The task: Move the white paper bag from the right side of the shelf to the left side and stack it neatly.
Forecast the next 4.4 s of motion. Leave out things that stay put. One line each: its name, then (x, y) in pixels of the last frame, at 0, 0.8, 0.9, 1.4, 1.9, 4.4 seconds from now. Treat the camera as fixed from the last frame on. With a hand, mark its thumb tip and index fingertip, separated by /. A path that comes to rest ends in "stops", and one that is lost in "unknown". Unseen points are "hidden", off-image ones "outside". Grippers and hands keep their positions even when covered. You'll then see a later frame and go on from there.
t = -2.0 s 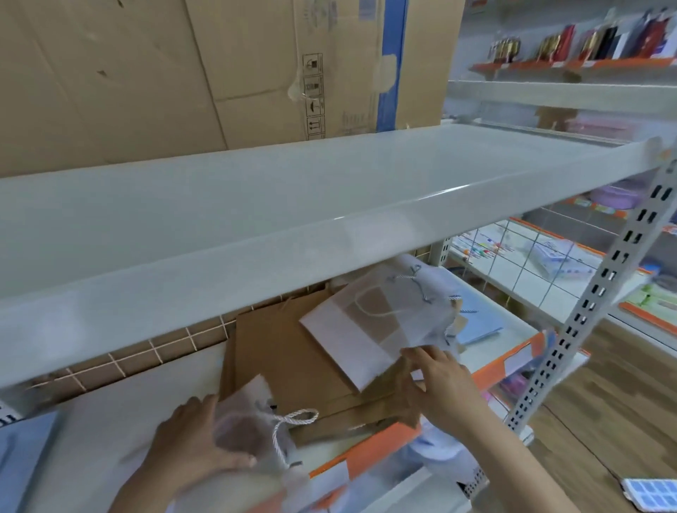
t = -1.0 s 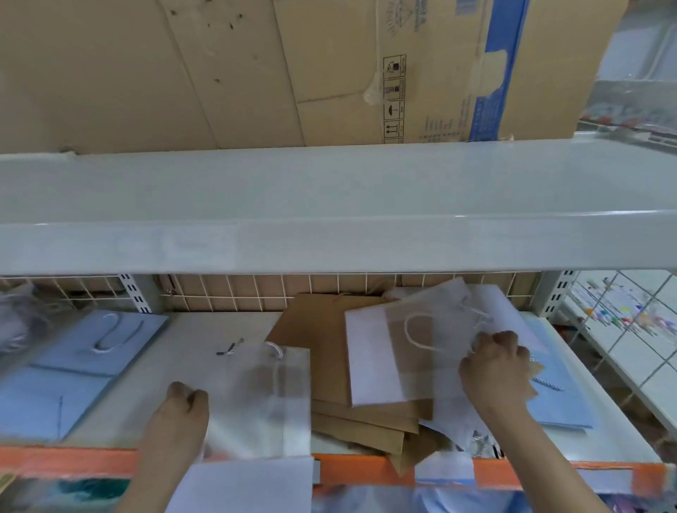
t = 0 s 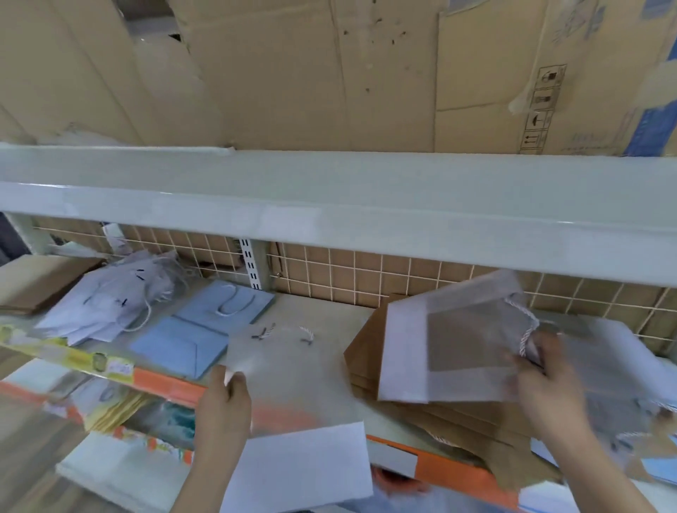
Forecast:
translucent white gift bag: (294, 418) outside outside outside (1, 337) (71, 283)
translucent white gift bag: (455, 341) (157, 362) (140, 357) (109, 294) (97, 294) (116, 306)
left hand: (236, 375)/(237, 379) outside outside outside outside (71, 240)/(79, 245)
right hand: (511, 354)/(516, 338) (218, 371)/(211, 367) (198, 362)/(191, 357) (159, 299)/(158, 286) (139, 290)/(140, 280) (127, 296)/(139, 283)

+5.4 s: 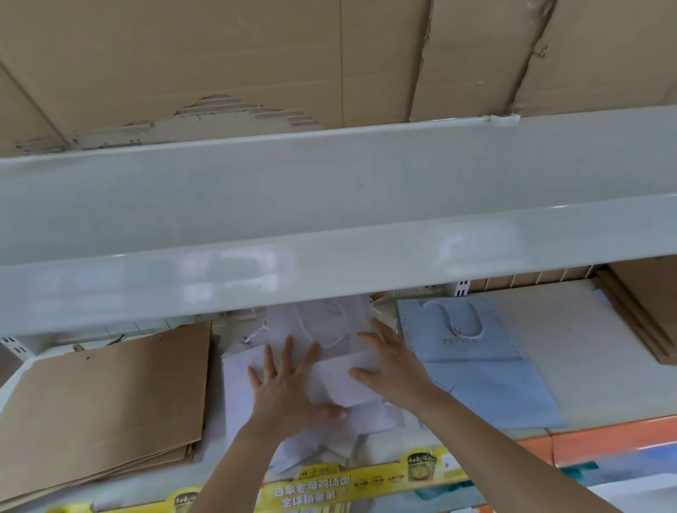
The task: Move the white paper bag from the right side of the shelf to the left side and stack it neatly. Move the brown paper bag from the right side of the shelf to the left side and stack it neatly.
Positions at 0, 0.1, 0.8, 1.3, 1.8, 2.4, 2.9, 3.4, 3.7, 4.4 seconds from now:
translucent white gift bag: (320, 354) (322, 352) (322, 349) (321, 338) stops
brown paper bag: (651, 291) (651, 291) (651, 291) (651, 291) (651, 291) (651, 291) (651, 291) outside outside (617, 362)
left hand: (346, 408)/(313, 338) (352, 403)/(314, 335) (315, 373)/(297, 338) (370, 384)/(357, 357) (614, 437)/(572, 393) outside outside/(669, 314) outside/(663, 295) outside outside
right hand: (351, 367)/(355, 328) (355, 371)/(356, 335) (357, 375)/(359, 339) (465, 399)/(464, 367) outside outside outside outside outside outside

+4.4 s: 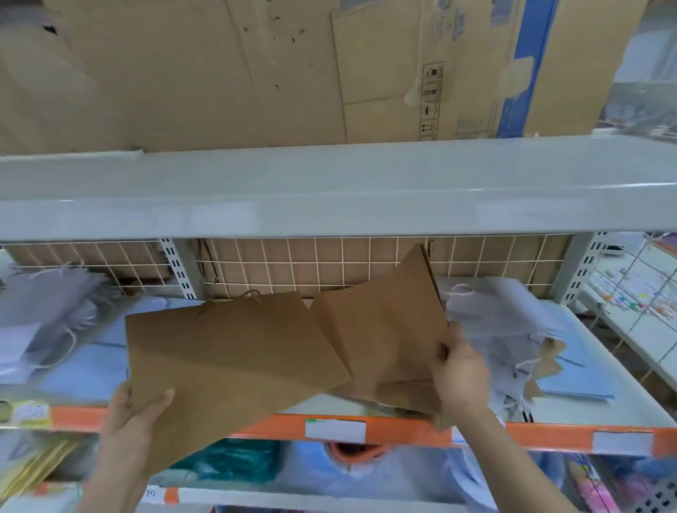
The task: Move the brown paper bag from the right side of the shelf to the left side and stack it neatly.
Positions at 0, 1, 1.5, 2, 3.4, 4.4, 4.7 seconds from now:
brown paper bag: (227, 365) outside outside outside outside hidden hidden
brown paper bag: (386, 328) (135, 352) outside outside outside outside outside
left hand: (172, 387)/(159, 375) outside unknown
right hand: (445, 352)/(445, 339) (228, 380)/(224, 359) (83, 385)/(70, 366) (42, 329)/(45, 312) outside outside outside

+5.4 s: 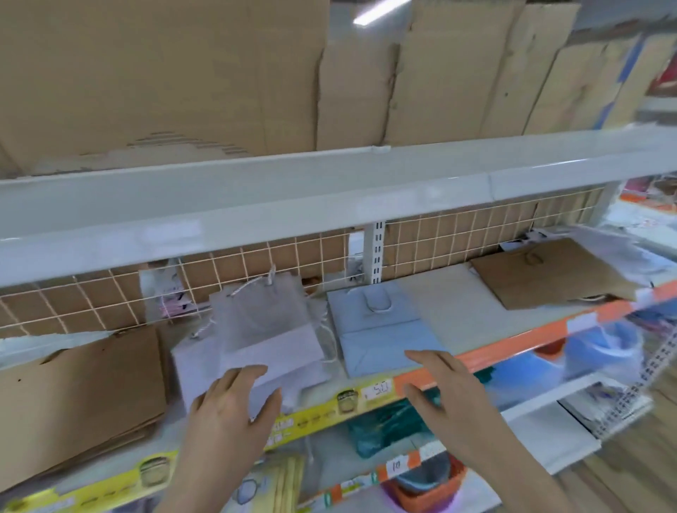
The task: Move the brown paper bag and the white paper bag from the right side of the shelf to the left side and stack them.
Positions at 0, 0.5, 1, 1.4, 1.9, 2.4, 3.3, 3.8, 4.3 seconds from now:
brown paper bag with looped handle: (550, 273) (550, 273) (550, 273) (550, 273) (550, 273) (555, 275) (573, 263) (565, 269) (489, 327)
translucent white gift bag: (603, 243) (603, 243) (603, 243) (603, 243) (603, 243) (582, 239) (612, 214) (582, 230) (525, 271)
left hand: (279, 393)/(269, 369) (447, 361)/(429, 339) (516, 300)/(497, 288) (535, 280)/(503, 277) (549, 283)/(500, 287) (526, 297)/(492, 298) (531, 290)/(522, 276) (515, 304)/(516, 288) (442, 387)/(430, 374)
right hand: (402, 383)/(398, 348) (578, 373)/(568, 342) (632, 321)/(625, 300) (643, 291)/(634, 278) (643, 262)/(632, 252) (620, 236)/(621, 232) (656, 219)/(646, 204) (630, 247)/(626, 235) (576, 286)/(574, 271)

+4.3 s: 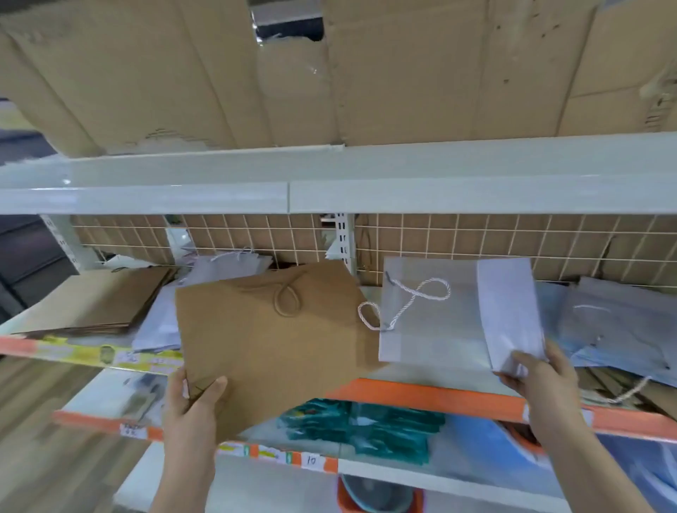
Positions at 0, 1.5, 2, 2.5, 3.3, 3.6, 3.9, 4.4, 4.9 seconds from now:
brown paper bag with looped handle: (270, 341) hidden hidden hidden (69, 285) (75, 289) (65, 287) stops
translucent white gift bag: (460, 314) hidden hidden hidden (226, 290) stops

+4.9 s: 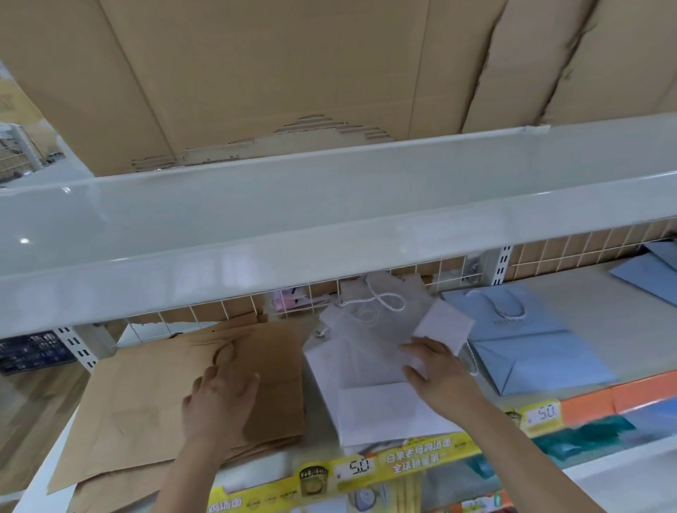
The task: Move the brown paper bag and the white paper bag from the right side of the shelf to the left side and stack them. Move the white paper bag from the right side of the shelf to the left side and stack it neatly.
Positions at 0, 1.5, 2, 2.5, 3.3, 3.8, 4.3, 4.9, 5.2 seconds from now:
left hand: (252, 373)/(234, 365) outside/(656, 319) outside outside outside outside outside outside outside
right hand: (403, 364)/(399, 342) outside outside outside outside outside outside outside outside

